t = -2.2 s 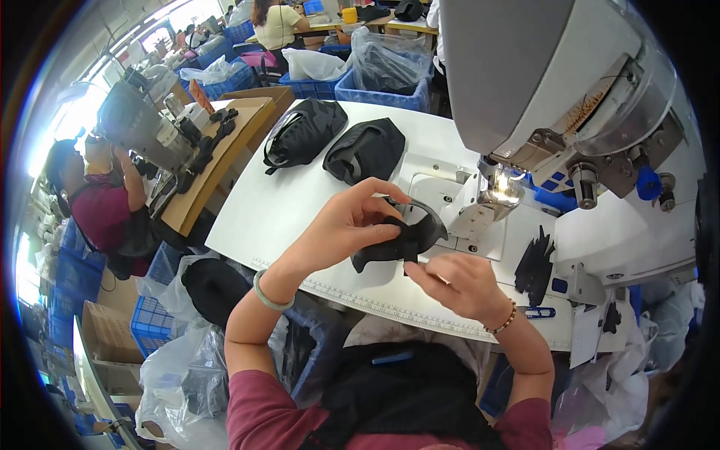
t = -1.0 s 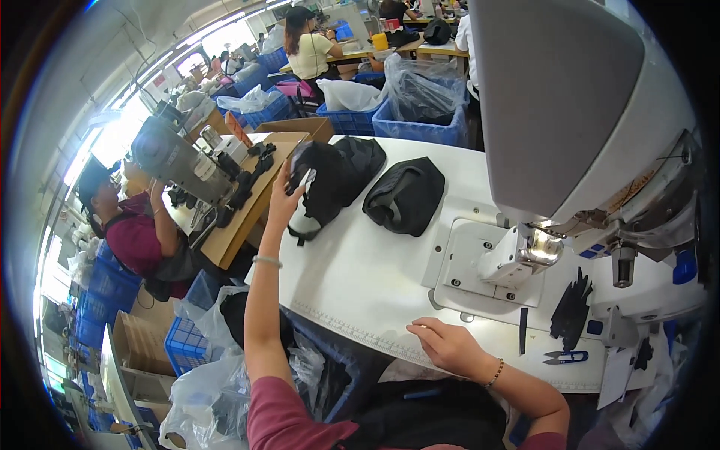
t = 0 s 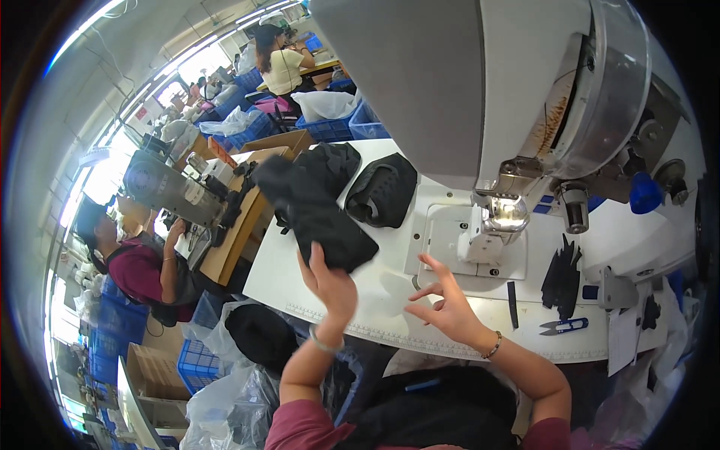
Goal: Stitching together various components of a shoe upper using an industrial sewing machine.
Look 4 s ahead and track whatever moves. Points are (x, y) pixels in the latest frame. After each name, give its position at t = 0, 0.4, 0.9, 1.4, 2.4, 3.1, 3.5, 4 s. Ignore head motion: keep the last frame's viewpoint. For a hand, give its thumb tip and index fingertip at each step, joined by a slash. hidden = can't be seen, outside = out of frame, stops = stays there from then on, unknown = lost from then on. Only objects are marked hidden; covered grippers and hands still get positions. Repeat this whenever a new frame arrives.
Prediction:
black shoe upper: (318, 216) (411, 266) (483, 237) (479, 239) (462, 236) stops
black fabric strip: (512, 305) (512, 305) hidden hidden (499, 324) (498, 312) (494, 300) (499, 304)
left hand: (319, 249)/(312, 237) (419, 281)/(423, 281) (470, 199)/(468, 213) (474, 203)/(480, 209) (485, 306)/(506, 300) (493, 306)/(499, 298) (489, 297)/(495, 294) (486, 299)/(485, 296)
right hand: (415, 302)/(415, 270) (441, 303)/(442, 299) (494, 243)/(512, 243) (492, 251)/(510, 251) (506, 319)/(503, 317) (506, 306)/(510, 298) (501, 306)/(508, 295) (496, 317)/(502, 297)

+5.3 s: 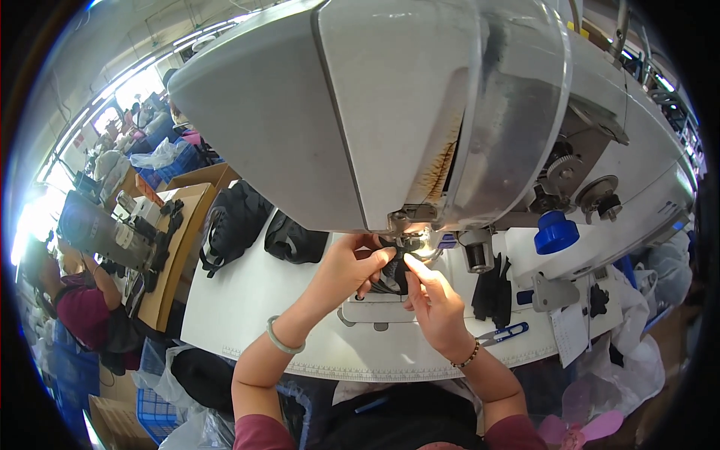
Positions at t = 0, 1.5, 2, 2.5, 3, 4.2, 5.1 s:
black shoe upper: (388, 273) (340, 303) (317, 310) (317, 314) (258, 300) (232, 229) (232, 229)
black shoe upper: (296, 240) (296, 240) (296, 240) (296, 240) (296, 240) (263, 207) (395, 271)
left hand: (387, 252)/(386, 254) (330, 326)/(330, 314) (309, 322)/(309, 293) (303, 337)/(293, 323) (246, 316)/(222, 285) (251, 201)/(257, 203) (380, 229)/(383, 239)
right hand: (407, 286)/(406, 258) (355, 337)/(356, 295) (339, 335)/(329, 322) (338, 359)/(332, 342) (345, 374)/(332, 366) (358, 331)/(355, 325) (403, 270)/(395, 276)

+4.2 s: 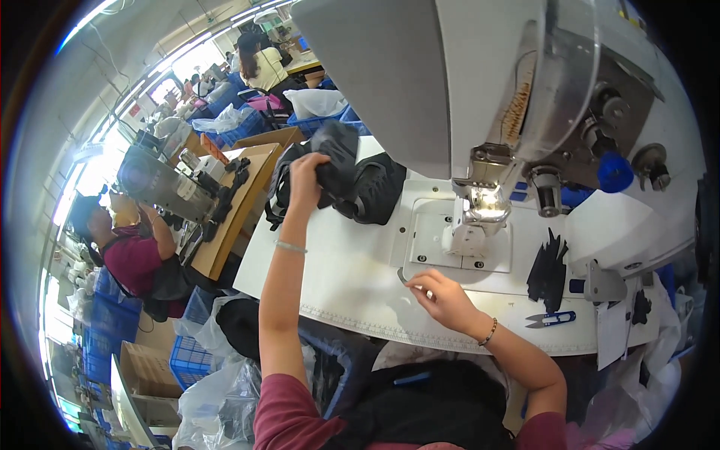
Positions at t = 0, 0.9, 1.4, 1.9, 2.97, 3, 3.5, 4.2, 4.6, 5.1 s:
black shoe upper: (335, 161) (465, 226) (469, 229) (457, 242) stops
black fabric strip: hidden hidden hidden (537, 270) (487, 298) (487, 298) (493, 305) (493, 309) (488, 296) (484, 299)
black fabric strip: hidden hidden hidden hidden (488, 298) (488, 298) (485, 278) stops
left hand: (321, 157)/(328, 159) (451, 189)/(451, 201) (451, 191)/(453, 198) (448, 238)/(443, 235) (468, 291)/(477, 277) (464, 294)/(476, 279) (474, 299)/(492, 291) (475, 301)/(498, 285) (482, 303)/(497, 283) (475, 297)/(490, 284)
right hand: (415, 293)/(412, 287) (470, 231)/(460, 237) (479, 234)/(470, 240) (532, 274)/(544, 269) (492, 309)/(495, 309) (493, 310)/(495, 311) (509, 299)/(505, 297) (494, 311)/(496, 303) (490, 299)/(496, 291) (490, 297)/(500, 293)

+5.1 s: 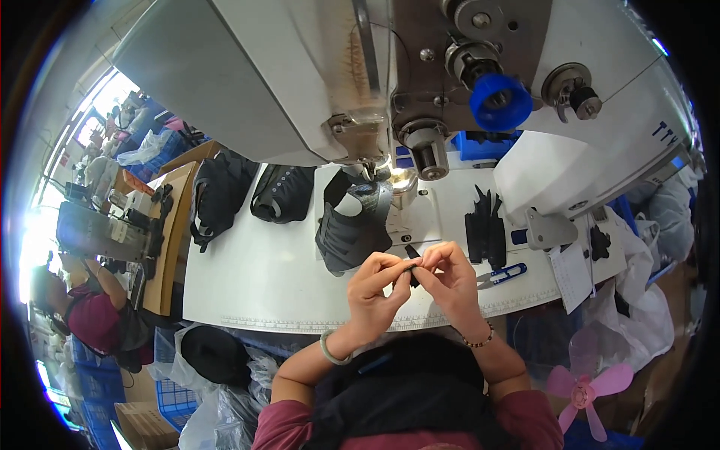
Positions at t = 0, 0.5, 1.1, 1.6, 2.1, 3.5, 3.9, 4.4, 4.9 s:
black shoe upper: (354, 224) (354, 224) (354, 224) (351, 231) (360, 210) (342, 204) (335, 202) (327, 214) (215, 292)
black fabric strip: (413, 273) (418, 271) (359, 235) (359, 193) (373, 198) (374, 202) (367, 196) (326, 226) (284, 259)
left hand: (403, 273)/(416, 257) (402, 275)/(407, 270) (357, 234)/(357, 235) (346, 196)/(348, 200) (356, 191)/(360, 195) (360, 189)/(363, 189) (352, 177)/(351, 180) (354, 184)/(356, 183) (274, 278)/(271, 224)
right hand: (418, 271)/(428, 264) (419, 280)/(419, 253) (393, 265)/(405, 231) (387, 215)/(409, 215) (380, 216)/(403, 225) (379, 225)/(383, 197) (381, 216)/(397, 209) (370, 237)/(386, 231) (315, 283)/(310, 260)

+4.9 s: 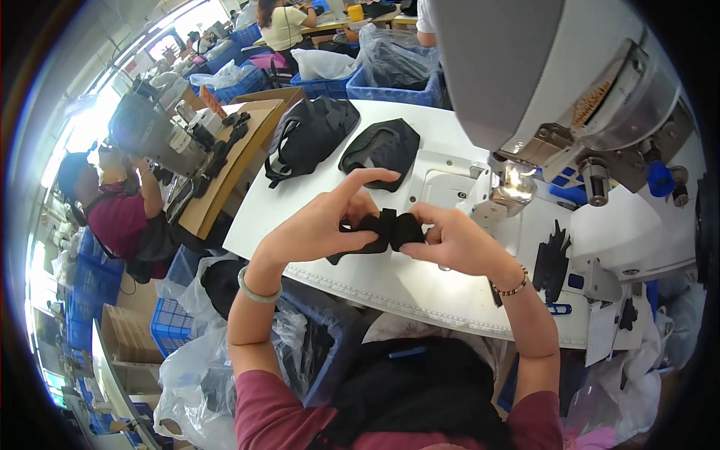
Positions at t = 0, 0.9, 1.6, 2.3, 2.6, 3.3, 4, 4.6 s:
black shoe upper: (380, 232) (385, 247) (282, 183) (308, 142) stops
black shoe upper: (381, 152) (381, 152) (381, 152) (384, 146) (355, 127) (473, 212) (502, 198) (495, 201)
black fabric strip: (388, 223) (402, 277) hidden hidden hidden hidden hidden hidden
left hand: (372, 238)/(390, 184) (386, 255)/(393, 212) (248, 175)/(255, 169) (391, 168)/(375, 155) (340, 129)/(343, 134) (449, 200)/(430, 215) (474, 173)/(474, 181) (463, 170)/(456, 161)
right hand: (410, 257)/(408, 233) (414, 290)/(401, 286) (346, 304)/(340, 275) (390, 277)/(388, 257) (398, 266)/(396, 245) (450, 240)/(446, 240) (498, 214)/(496, 219) (510, 249)/(512, 243)

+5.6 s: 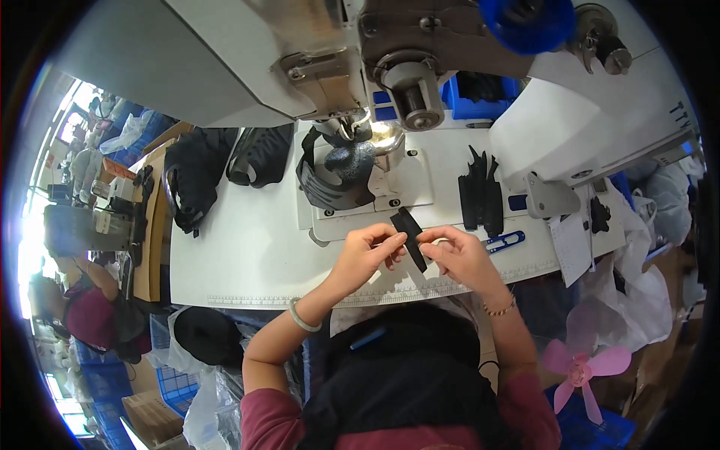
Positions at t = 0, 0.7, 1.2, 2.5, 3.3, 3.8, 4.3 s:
black fabric strip: (409, 241) (414, 247) (408, 243) (343, 140) (360, 153) (361, 159) (366, 159)
left hand: (403, 238)/(403, 249) (408, 252)/(413, 235) (401, 242)/(402, 233) (324, 144)/(328, 149) unknown
right hand: (428, 243)/(428, 235) (419, 247)/(422, 239) (412, 238)/(418, 229) (367, 172)/(383, 172) (374, 184)/(371, 157) (369, 184)/(369, 154) (373, 183)/(387, 166)

